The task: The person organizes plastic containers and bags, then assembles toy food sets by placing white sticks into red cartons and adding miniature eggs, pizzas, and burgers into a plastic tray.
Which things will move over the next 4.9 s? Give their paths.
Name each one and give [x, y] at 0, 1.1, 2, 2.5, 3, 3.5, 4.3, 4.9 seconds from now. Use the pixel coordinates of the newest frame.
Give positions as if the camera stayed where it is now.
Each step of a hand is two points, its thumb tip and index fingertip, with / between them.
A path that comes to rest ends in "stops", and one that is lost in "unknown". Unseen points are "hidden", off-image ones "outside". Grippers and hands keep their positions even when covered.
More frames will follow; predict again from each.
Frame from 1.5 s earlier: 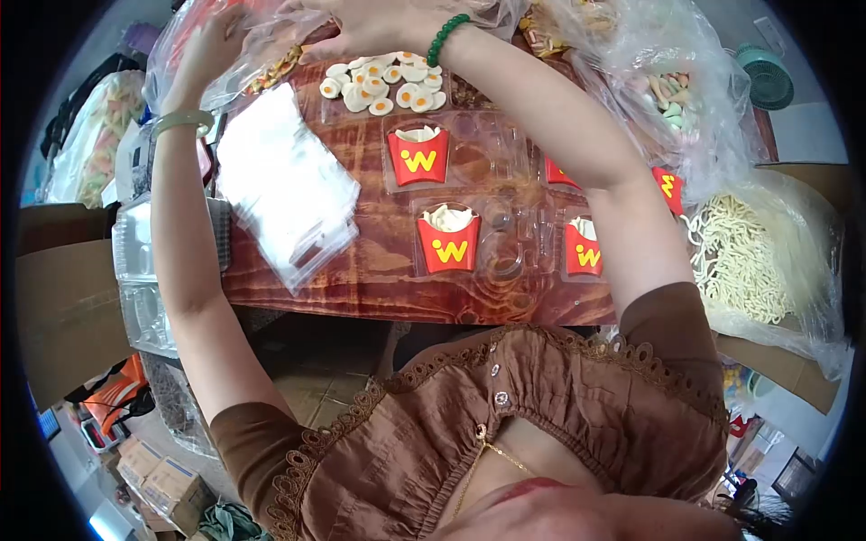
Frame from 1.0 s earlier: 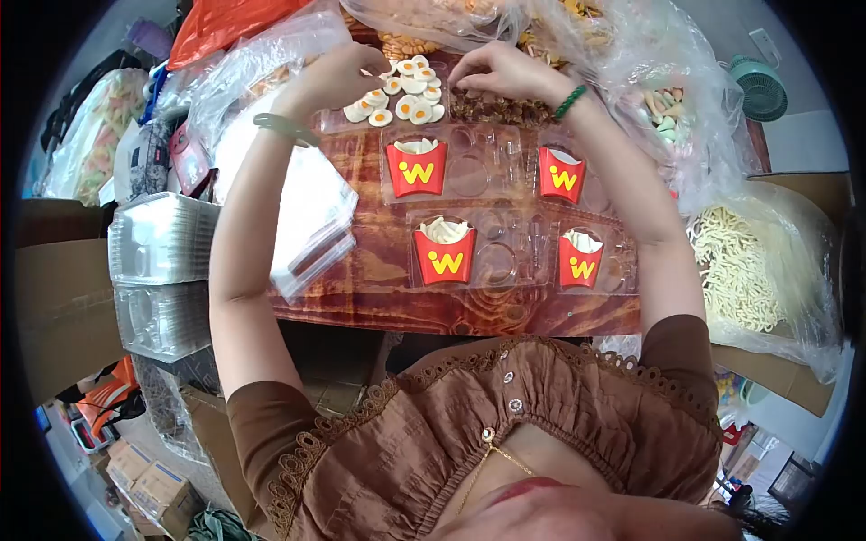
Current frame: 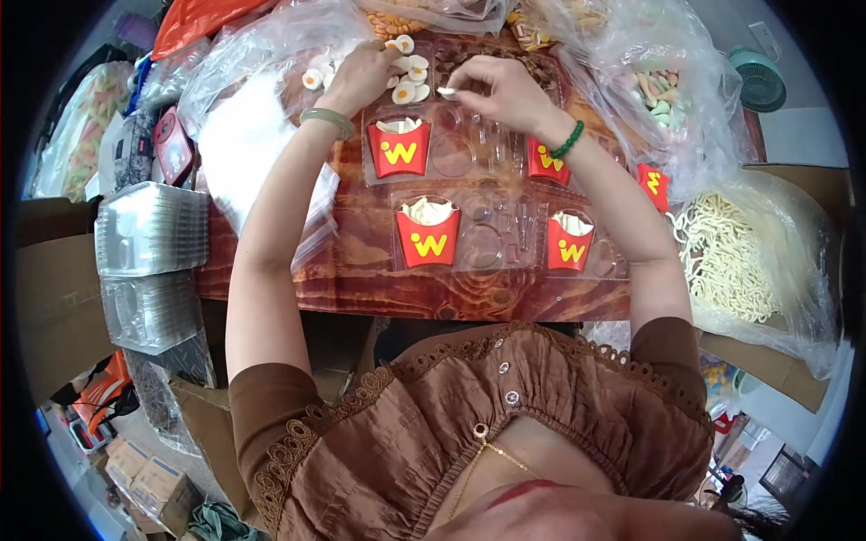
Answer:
miniature fried egg: [445, 92] [446, 120] stops
miniature fried egg: hidden [440, 117] [477, 207] stops
miniature fried egg: hidden hidden [475, 235] [597, 136] [583, 139] stops
miniature fried egg: hidden hidden [486, 247] [535, 246] [551, 241] [588, 261] [606, 228] [604, 226]
miniature fried egg: hidden hidden [449, 256] [529, 252] [553, 249] [579, 267] [571, 274] [365, 52]
left hand: [395, 67]/[394, 56] [417, 139]/[439, 132] [477, 245]/[475, 230] [542, 230]/[546, 217] [555, 240]/[560, 216] [573, 249]/[586, 241] [570, 262]/[572, 263] [362, 64]/[348, 50]
right hand: [459, 94]/[456, 84] [471, 132]/[456, 120] [497, 246]/[489, 233] [601, 146]/[604, 139] [591, 140]/[595, 134] [601, 274]/[601, 263] [612, 221]/[615, 217] [645, 235]/[647, 225]

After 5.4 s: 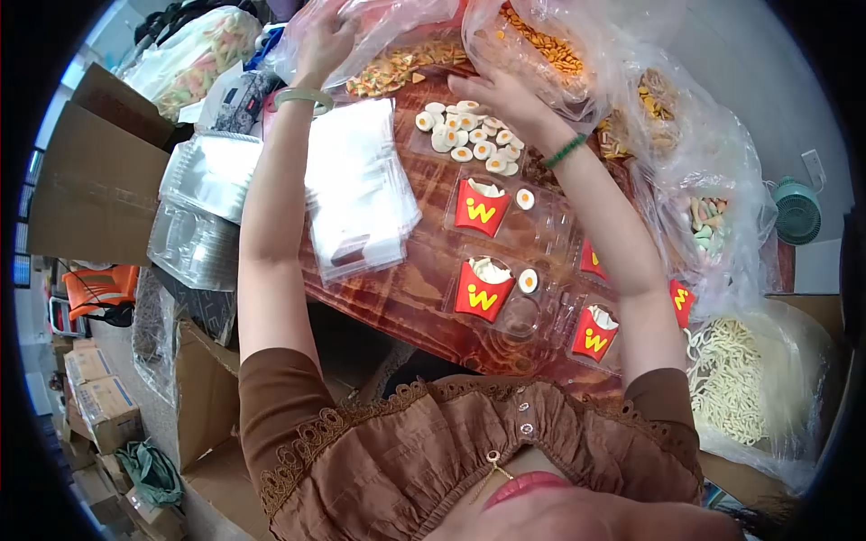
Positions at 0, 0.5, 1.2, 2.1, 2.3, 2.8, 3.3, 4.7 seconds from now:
clear plastic bag of pizza slices: [386, 47] [400, 47] [400, 44] [384, 52] [362, 49] [389, 52] [334, 52] [367, 79]
left hand: [358, 18]/[354, 17] [396, 48]/[407, 45] [402, 14]/[393, 13] [397, 50]/[393, 49] [390, 55]/[370, 60] [386, 45]/[375, 54] [384, 61]/[377, 51] [364, 58]/[379, 42]
right hand: [451, 87]/[466, 67] [428, 24]/[421, 24] outside [433, 14]/[426, 9] [400, 49]/[403, 32] [407, 63]/[418, 61] [395, 29]/[395, 27] [386, 46]/[381, 30]

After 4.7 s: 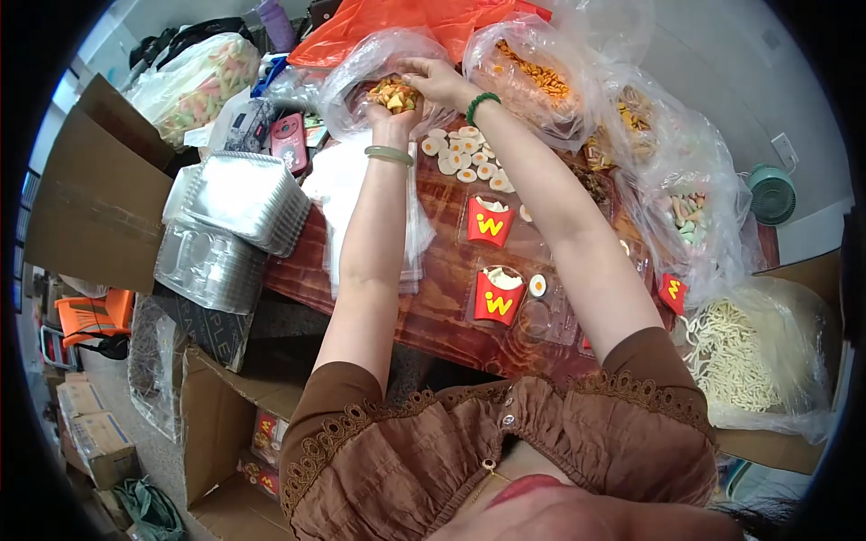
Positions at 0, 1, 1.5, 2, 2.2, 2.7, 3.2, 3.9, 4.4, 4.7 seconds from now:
bunch of miniature pizza slices: [394, 95] [448, 187] [456, 227] [458, 236] [461, 239] [470, 247] [455, 238] stops
miniature pizza slice: hidden [476, 175] [523, 225] [522, 232] stops
miniature pizza slice: hidden hidden hidden hidden hidden hidden hidden [510, 215] [522, 247] [523, 246]
left hand: [373, 87]/[387, 72] [433, 170]/[459, 156] [445, 210]/[470, 200] [445, 217]/[466, 206] unknown
right hand: [400, 75]/[393, 61] [485, 184]/[489, 176] [534, 239]/[531, 229] [535, 236]/[532, 227] [536, 212]/[537, 205] [505, 226]/[505, 219] [526, 241]/[528, 236] [517, 227]/[511, 223] [528, 244]/[526, 235] [526, 245]/[530, 238]

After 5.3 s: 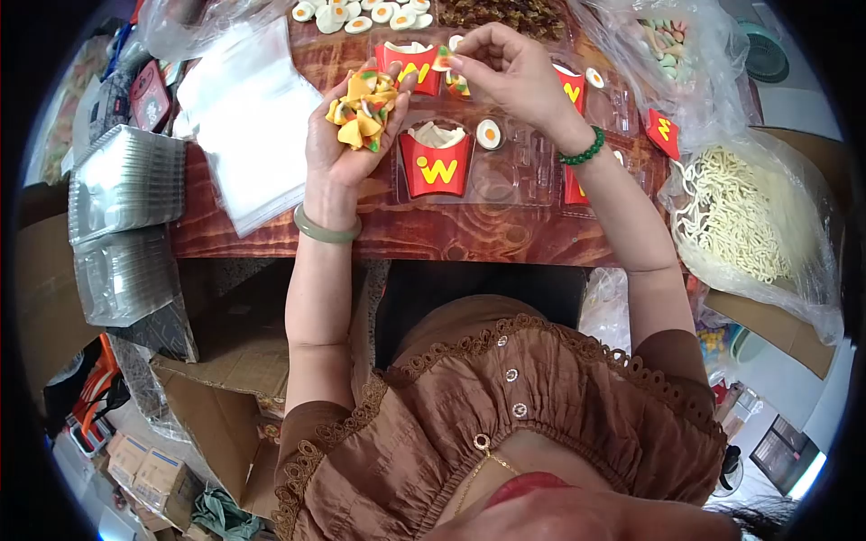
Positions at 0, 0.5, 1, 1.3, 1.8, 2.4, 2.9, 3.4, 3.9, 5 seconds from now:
bunch of miniature pizza slices: [364, 110] [356, 106] [363, 106] [375, 108] [360, 102] [333, 89] [364, 87] [427, 104] [410, 113] [386, 102]
miniature pizza slice: [444, 58] [465, 87] [468, 90] [470, 92] stops
miniature pizza slice: hidden hidden hidden [392, 97] [484, 84] [630, 286] hidden hidden hidden hidden
miniature pizza slice: hidden hidden hidden hidden hidden hidden hidden hidden [449, 113] [477, 59]
left hand: [344, 80]/[382, 63] [338, 83]/[369, 65] [343, 76]/[381, 61] [357, 76]/[390, 65] [343, 78]/[375, 61] [326, 75]/[367, 52] [372, 65]/[412, 42] [409, 70]/[463, 52] [382, 85]/[431, 70] [366, 72]/[411, 52]
right hand: [458, 59]/[457, 52] [481, 92]/[477, 83] [452, 88]/[452, 76] [401, 96]/[401, 78] [485, 69]/[480, 64] [639, 284]/[629, 276] [738, 384]/[741, 385] [642, 218]/[636, 202] [468, 113]/[461, 105] [486, 67]/[479, 54]

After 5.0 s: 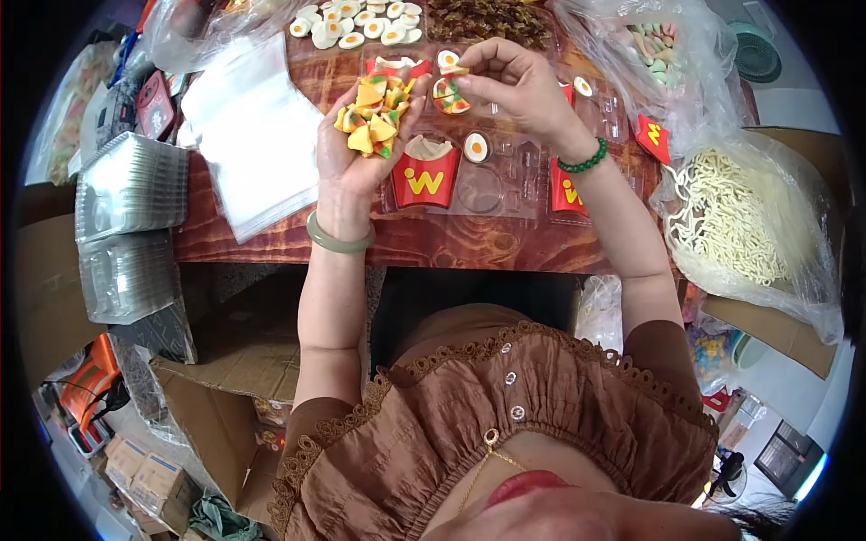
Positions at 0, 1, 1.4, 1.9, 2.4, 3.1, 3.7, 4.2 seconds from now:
bunch of miniature pizza slices: [374, 115] [348, 106] [348, 107] [347, 107] [347, 107] [365, 110] [352, 110] hidden
miniature pizza slice: [456, 72] [466, 95] stops
miniature pizza slice: hidden hidden hidden hidden hidden [402, 81] [455, 78] [457, 83]
left hand: [354, 87]/[396, 67] [330, 84]/[364, 68] [330, 86]/[365, 70] [329, 87]/[363, 70] [327, 88]/[360, 70] [343, 85]/[376, 66] [332, 90]/[360, 73] unknown
right hand: [465, 79]/[459, 67] [479, 90]/[470, 81] [472, 89]/[459, 83] [457, 95]/[452, 82] [472, 95]/[480, 88] [410, 78]/[409, 74] [459, 77]/[458, 70] [477, 89]/[467, 80]

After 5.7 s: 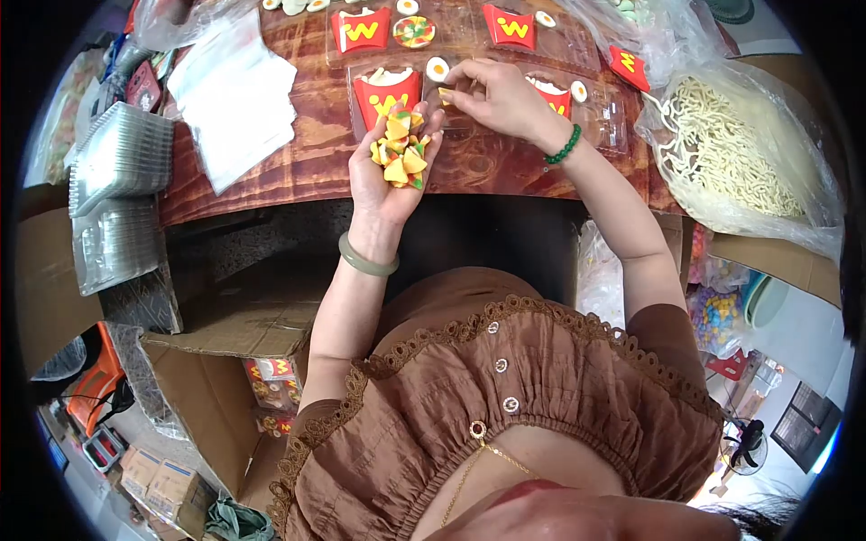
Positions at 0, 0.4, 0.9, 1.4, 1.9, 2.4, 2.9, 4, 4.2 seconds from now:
bunch of miniature pizza slices: [402, 147] [402, 149] [403, 147] [400, 152] [409, 160] [399, 167] stops
miniature pizza slice: hidden hidden hidden [433, 105] [425, 111] [426, 109] [439, 118] [441, 127] [439, 109]
right hand: [453, 89]/[458, 76] [448, 93]/[448, 90] [449, 93]/[446, 78] [446, 103]/[443, 100] [446, 107]/[439, 100] [441, 106]/[433, 96] [457, 108]/[449, 100] [452, 130]/[443, 118] [450, 108]/[442, 100]

